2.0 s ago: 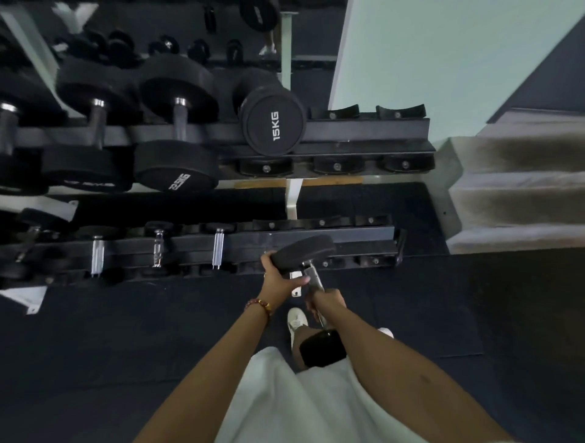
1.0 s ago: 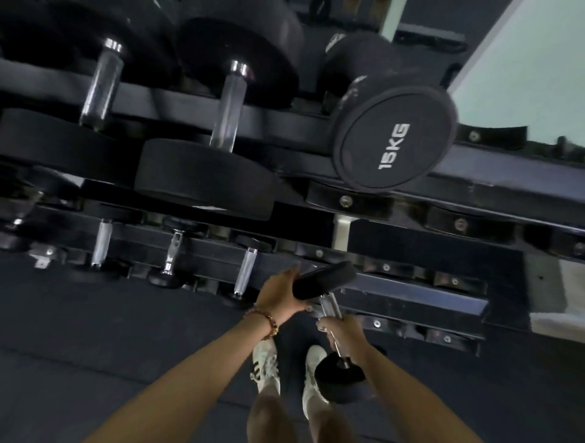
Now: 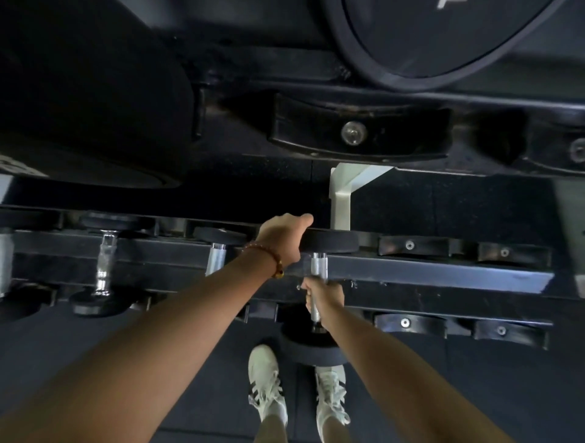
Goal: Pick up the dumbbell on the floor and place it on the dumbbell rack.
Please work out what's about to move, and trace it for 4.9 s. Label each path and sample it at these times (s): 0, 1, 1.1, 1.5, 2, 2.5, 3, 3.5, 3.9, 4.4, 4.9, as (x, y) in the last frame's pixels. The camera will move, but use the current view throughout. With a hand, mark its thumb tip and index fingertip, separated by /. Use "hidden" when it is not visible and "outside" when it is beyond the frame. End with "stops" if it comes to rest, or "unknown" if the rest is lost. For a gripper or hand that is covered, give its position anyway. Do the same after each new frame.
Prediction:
left hand: (291, 241)/(305, 223) (306, 330)/(302, 331) (303, 327)/(301, 326) (289, 320)/(286, 321) (296, 318)/(292, 317) (298, 317)/(289, 320) (312, 322)/(289, 323) (270, 338)/(267, 329) outside/(354, 442) unknown
right hand: (302, 288)/(305, 291) (305, 289)/(306, 291) (302, 288)/(305, 290) (295, 287)/(298, 287) (303, 287)/(303, 285) (302, 285)/(303, 288) (301, 285)/(321, 283) (320, 292)/(322, 290) outside unknown

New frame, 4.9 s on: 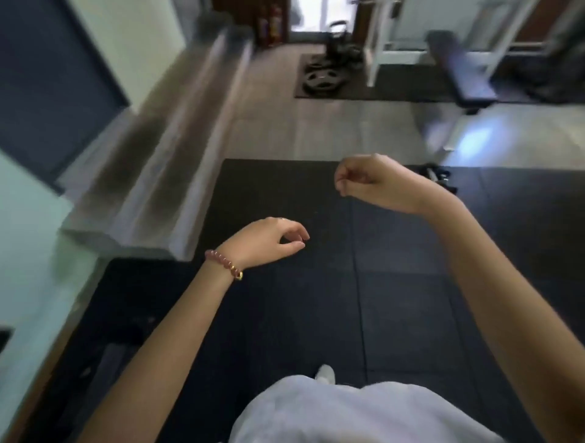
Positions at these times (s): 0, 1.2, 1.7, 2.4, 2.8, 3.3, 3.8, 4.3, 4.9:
medium black dumbbell with chrome handle: (432, 176) (432, 176) (432, 176) (432, 176) (431, 176) (430, 181) (440, 161) (477, 110) (500, 120)
left hand: (309, 239)/(316, 235) (493, 60)/(498, 62) (502, 48)/(505, 50) (444, 126)/(446, 128) (423, 162)/(425, 164) (424, 168)/(426, 164) (431, 154)/(425, 146) (466, 101)/(462, 94) (487, 116)/(472, 110)
right hand: (346, 183)/(344, 188) (540, 48)/(540, 52) (523, 35)/(523, 36) (450, 147)/(452, 148) (427, 177)/(433, 176) (426, 182)/(428, 183) (437, 166)/(437, 167) (471, 118)/(476, 114) (502, 128)/(506, 125)

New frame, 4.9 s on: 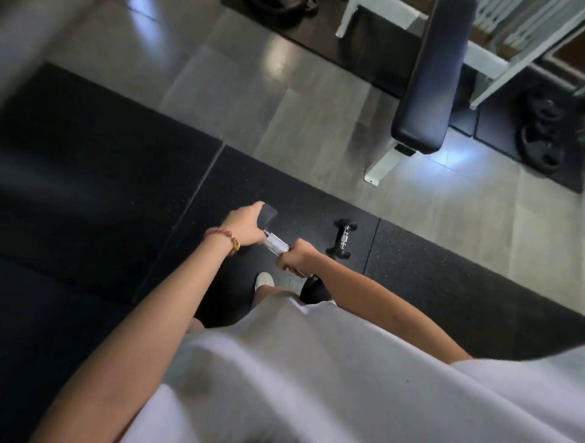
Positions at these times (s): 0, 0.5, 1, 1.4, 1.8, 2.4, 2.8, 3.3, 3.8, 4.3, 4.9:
medium black dumbbell with chrome handle: (287, 253) (121, 397) outside outside outside outside hidden outside outside outside outside
left hand: (263, 238)/(264, 206) (59, 435)/(30, 386) outside outside outside unknown
right hand: (282, 268)/(288, 268) (118, 422)/(130, 413) outside outside outside outside unknown

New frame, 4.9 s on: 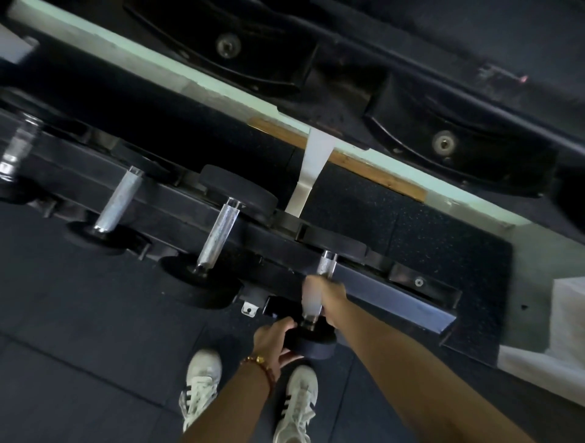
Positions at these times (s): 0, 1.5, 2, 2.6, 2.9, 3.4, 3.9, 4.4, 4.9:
left hand: (295, 325)/(294, 326) (500, 428)/(538, 436) unknown
right hand: (309, 285)/(310, 289) outside unknown

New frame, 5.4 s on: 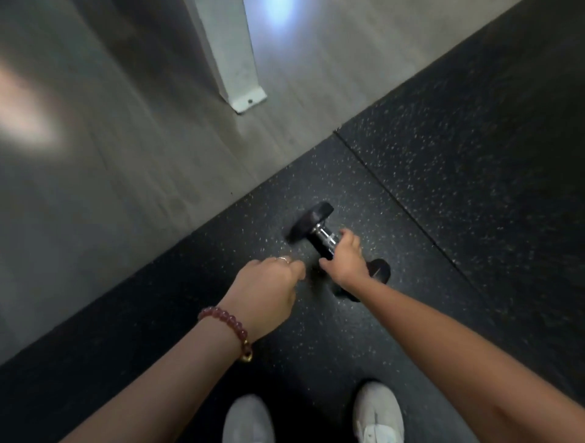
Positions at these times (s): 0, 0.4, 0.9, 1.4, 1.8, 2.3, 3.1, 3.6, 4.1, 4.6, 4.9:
left hand: (293, 275)/(310, 262) (287, 296)/(303, 271) unknown
right hand: (327, 259)/(341, 235) (330, 264)/(337, 268) unknown

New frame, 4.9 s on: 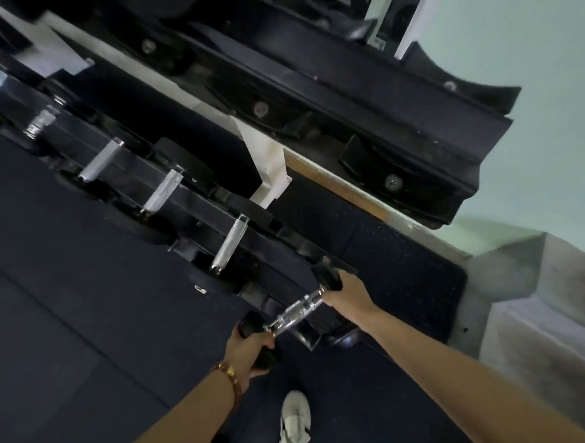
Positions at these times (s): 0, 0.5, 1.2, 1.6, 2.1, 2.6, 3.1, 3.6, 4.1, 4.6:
small black dumbbell with contoured chrome handle: (296, 312) (302, 295) (308, 295) stops
left hand: (271, 344)/(258, 324) (293, 324)/(282, 315) (287, 320)/(265, 318) (239, 280)/(218, 279) (224, 276)/(200, 257) (218, 277)/(198, 255) (210, 265)/(186, 255) (130, 213)/(110, 208) (126, 205)/(115, 198) (123, 210)/(118, 201)
right hand: (324, 294)/(322, 278) (320, 267)/(317, 255) (330, 280)/(337, 251) (316, 270)/(312, 246) (224, 222)/(232, 230) (235, 229)/(234, 234) (232, 228)/(256, 244) (156, 177)/(181, 194) (159, 181)/(176, 185) (153, 184)/(169, 190)

